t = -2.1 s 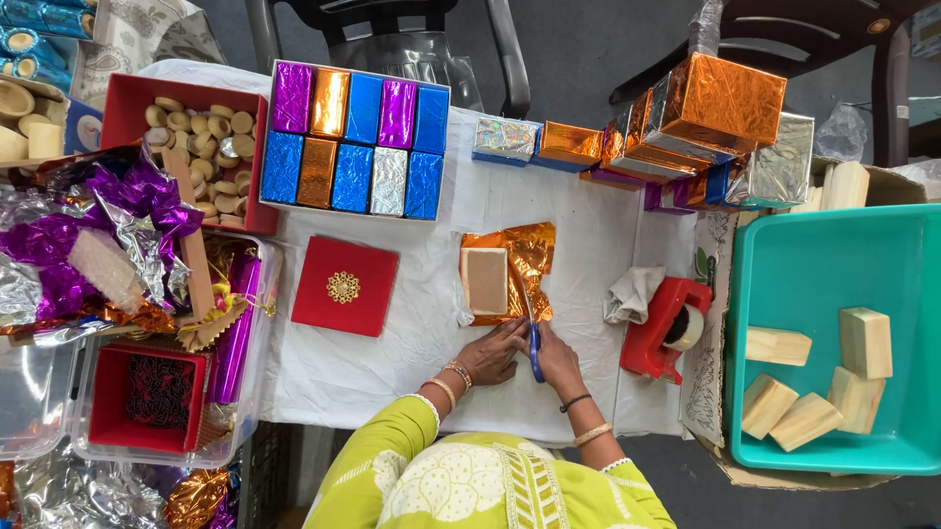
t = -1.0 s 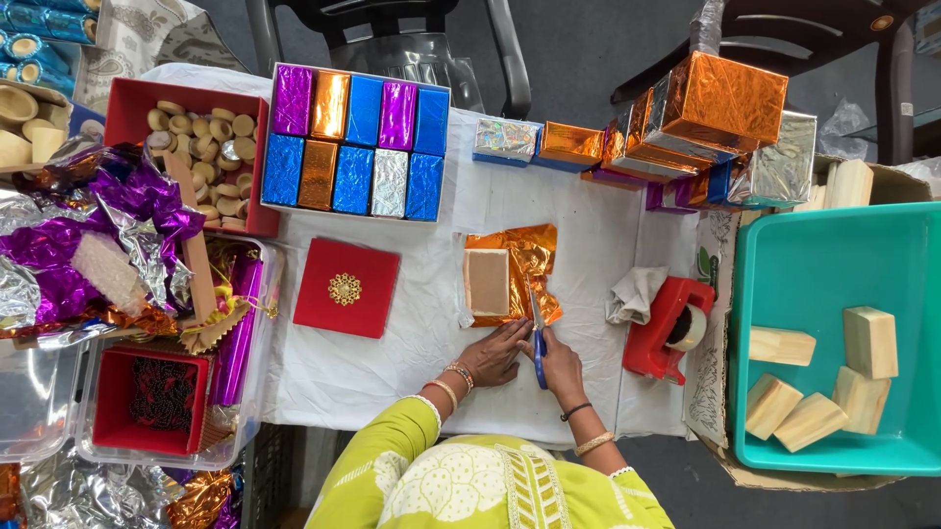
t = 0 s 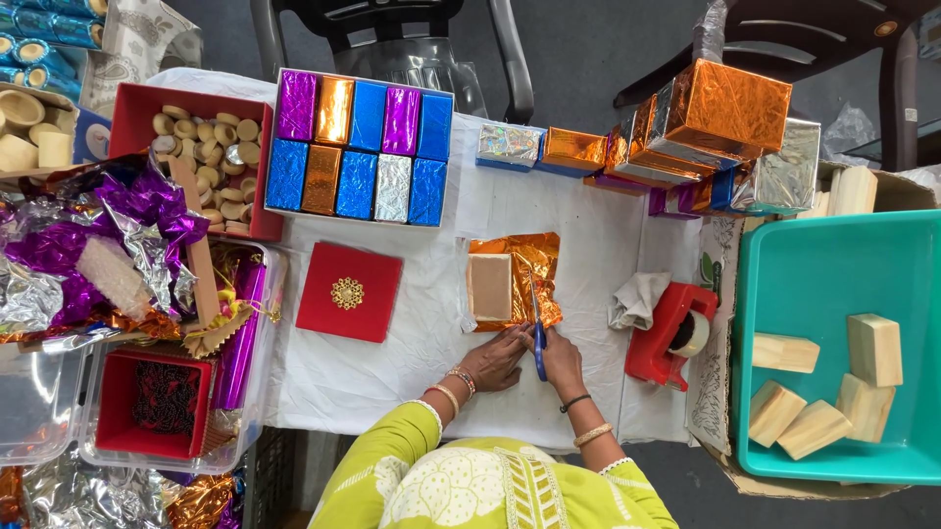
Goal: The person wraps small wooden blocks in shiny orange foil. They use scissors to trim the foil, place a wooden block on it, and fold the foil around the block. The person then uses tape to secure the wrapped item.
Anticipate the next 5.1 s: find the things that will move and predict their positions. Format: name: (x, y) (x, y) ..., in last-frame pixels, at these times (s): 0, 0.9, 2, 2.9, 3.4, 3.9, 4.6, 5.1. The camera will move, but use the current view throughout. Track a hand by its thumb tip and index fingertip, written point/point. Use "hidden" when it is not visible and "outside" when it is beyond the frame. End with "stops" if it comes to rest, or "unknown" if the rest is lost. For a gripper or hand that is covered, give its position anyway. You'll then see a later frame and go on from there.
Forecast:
blue-handled scissors: (538, 332) (539, 324) (541, 313) (542, 310) (542, 312) stops
orange foil sheet: (515, 278) (489, 278) stops
right hand: (521, 335)/(542, 337) (523, 323)/(544, 320) (525, 312)/(545, 311) (526, 309)/(543, 300) (526, 312)/(546, 316) stops

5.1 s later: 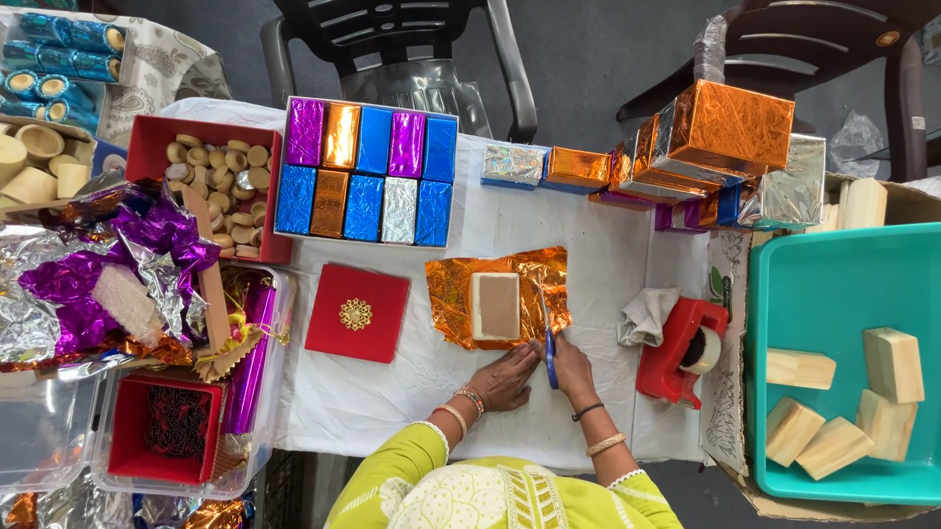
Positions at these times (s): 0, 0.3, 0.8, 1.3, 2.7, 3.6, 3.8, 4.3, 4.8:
blue-handled scissors: (548, 339) (548, 338) (548, 334) (548, 330) (548, 320) (570, 313) (572, 312) (568, 310) (564, 306)
right hand: (533, 340)/(551, 344) (533, 339)/(551, 345) (533, 337)/(551, 343) (532, 332)/(550, 339) (532, 323)/(554, 326) (555, 320)/(571, 320) (558, 321)/(572, 323) (553, 318)/(566, 316) (547, 314)/(563, 310)

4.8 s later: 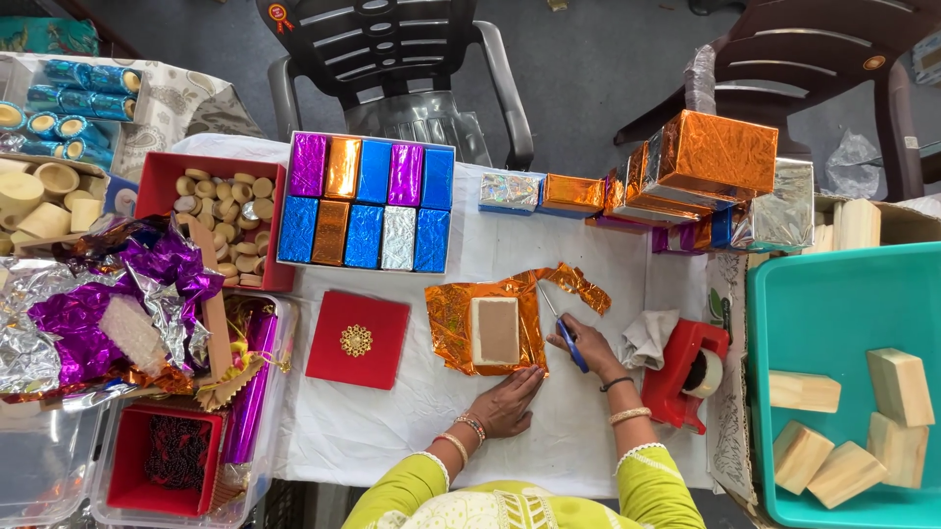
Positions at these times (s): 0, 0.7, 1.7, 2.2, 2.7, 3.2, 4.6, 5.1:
blue-handled scissors: (563, 329) (560, 326) (609, 392) (598, 382) (614, 377) (611, 390) stops
orange foil sheet: (487, 325) (487, 323) (506, 331) (502, 338) (502, 338) (486, 329) (487, 321) (487, 321)
orange foil offcut strip: (581, 287) (581, 287) (581, 287) (581, 287) (581, 287) (581, 287) (546, 268) (513, 376)
left hand: (526, 415)/(541, 374) (529, 415)/(542, 374) (527, 423)/(545, 383) (433, 471)/(447, 441) (425, 471)/(429, 445) (466, 366)/(460, 349) (447, 381)/(453, 357) (463, 408)/(469, 372)
right hand: (546, 337)/(562, 333) (542, 335)/(562, 331) (595, 405)/(623, 389) (595, 404)/(615, 389) (593, 423)/(606, 414) (564, 442)/(575, 431) (549, 271)/(560, 269) (537, 367)/(542, 370)

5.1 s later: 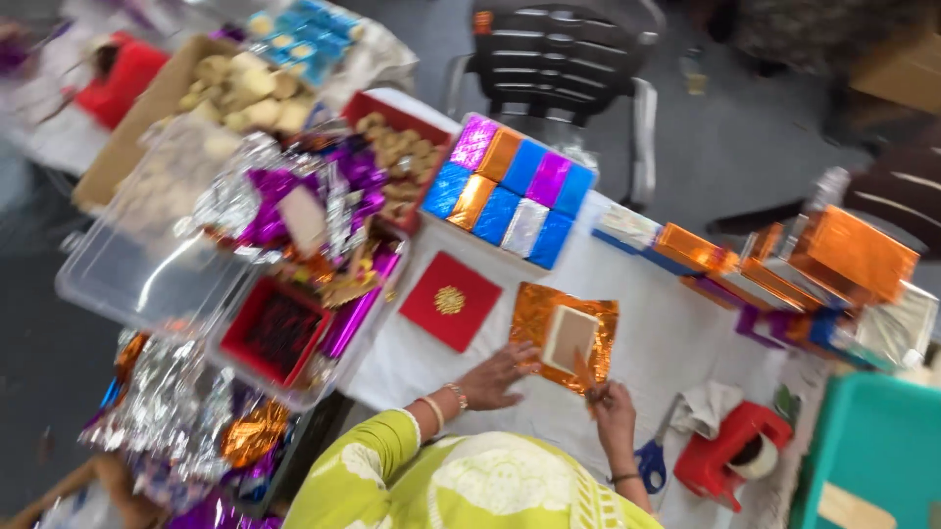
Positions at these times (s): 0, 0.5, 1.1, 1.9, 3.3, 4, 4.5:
orange foil offcut strip: (587, 382) (494, 379) hidden hidden hidden hidden hidden
brown-topped block: (570, 339) (570, 339) (570, 339) (570, 339) (650, 355) (690, 350) (690, 350)
left hand: (522, 399)/(540, 368) (494, 390)/(495, 385) (281, 454)/(282, 443) (316, 421)/(288, 427) (516, 364)/(531, 342) (525, 363)/(539, 346) (514, 359)/(518, 313)
right hand: (594, 391)/(599, 396) (525, 387)/(528, 377) (543, 417)/(546, 416) (555, 426)/(560, 425) (618, 370)/(663, 351) (560, 379)/(583, 355) (576, 396)/(601, 369)

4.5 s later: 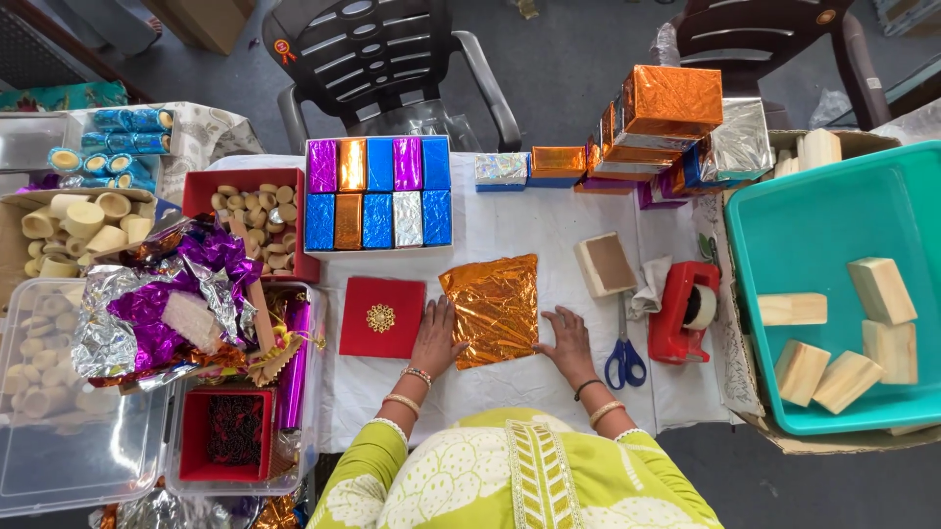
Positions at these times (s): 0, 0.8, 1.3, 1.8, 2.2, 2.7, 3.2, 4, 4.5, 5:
wooden block box with swivel lid: (800, 372) (800, 372) (800, 372) (799, 353) (797, 353) (787, 352) (814, 334) (503, 312) (528, 314) (523, 317)
left hand: (467, 342)/(450, 301) (486, 349)/(484, 306) (483, 353)/(483, 308) (481, 353)/(481, 306) (478, 353)/(483, 308) (477, 357)/(482, 310) (475, 357)/(482, 311) (476, 360)/(481, 312) (499, 346)/(504, 314) (518, 353)/(517, 300)
right hand: (534, 348)/(544, 313) (607, 376)/(615, 362) (617, 372)/(617, 356) (761, 344)/(795, 337) (771, 352)/(826, 346) (767, 355)/(805, 355) (780, 336)/(835, 336) (509, 331)/(511, 299) (521, 331)/(543, 308) (508, 330)/(539, 315)

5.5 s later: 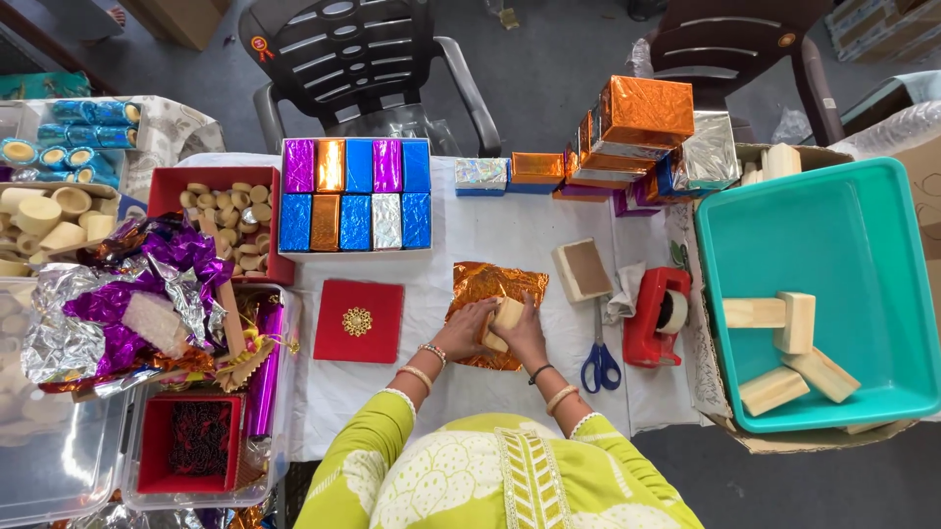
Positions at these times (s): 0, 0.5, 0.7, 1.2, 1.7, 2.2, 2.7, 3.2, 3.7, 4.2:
white wiping cloth: (625, 291) (625, 291) (625, 291) (625, 291) (625, 291) (625, 291) (627, 282) (502, 312) (502, 312) (517, 313)
left hand: (491, 355)/(497, 305) (490, 336)/(494, 300) (495, 335)/(492, 308) (489, 343)/(491, 306) (475, 335)/(481, 315) (496, 349)/(494, 313) (486, 347)/(485, 312) (482, 345)/(481, 316) (477, 342)/(477, 317) (482, 348)/(477, 325)
right hand: (491, 325)/(525, 291) (496, 321)/(503, 298) (494, 324)/(496, 301) (498, 314)/(504, 296) (558, 299)/(557, 291) (578, 334)/(586, 321) (618, 307)/(640, 282) (517, 332)/(514, 316) (510, 338)/(499, 326) (538, 325)/(525, 306)

